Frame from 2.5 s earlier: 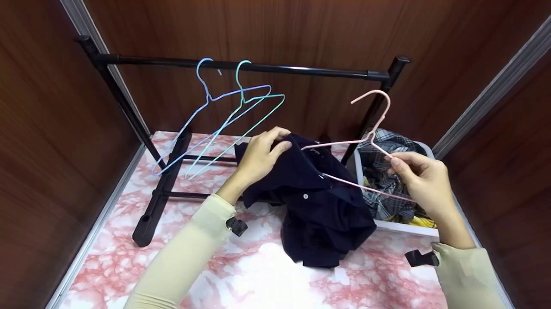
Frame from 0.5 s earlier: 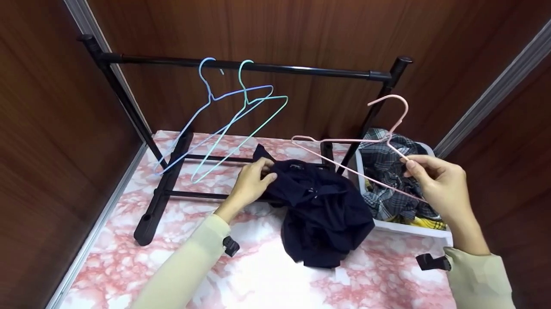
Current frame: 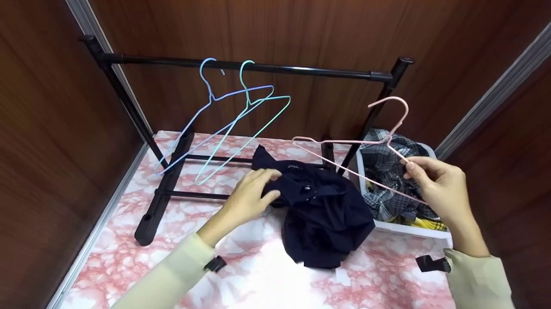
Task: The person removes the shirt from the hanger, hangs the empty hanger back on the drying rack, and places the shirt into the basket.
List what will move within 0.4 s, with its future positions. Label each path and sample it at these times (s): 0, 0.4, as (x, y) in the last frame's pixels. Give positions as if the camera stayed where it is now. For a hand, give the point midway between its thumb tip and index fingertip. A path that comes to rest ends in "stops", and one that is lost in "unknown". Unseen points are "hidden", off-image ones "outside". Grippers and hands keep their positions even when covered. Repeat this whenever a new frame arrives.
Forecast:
left hand: (284, 180) (266, 152)

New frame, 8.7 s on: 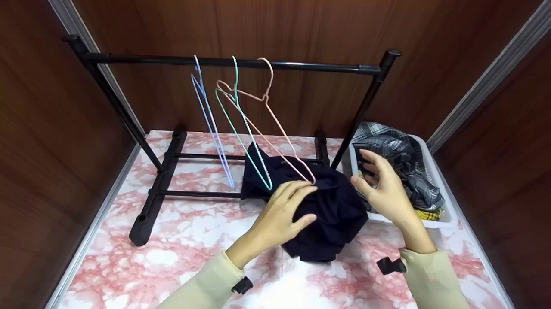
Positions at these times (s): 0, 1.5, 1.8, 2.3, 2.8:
navy buttoned shirt: (315, 204) (301, 206) (302, 208) stops

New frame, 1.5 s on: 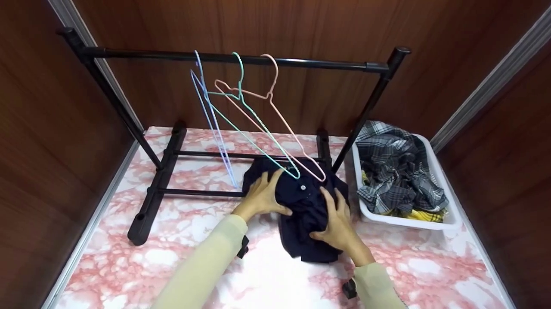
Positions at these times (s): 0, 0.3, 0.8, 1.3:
right hand: (320, 208) (322, 207) (328, 201) (332, 195)

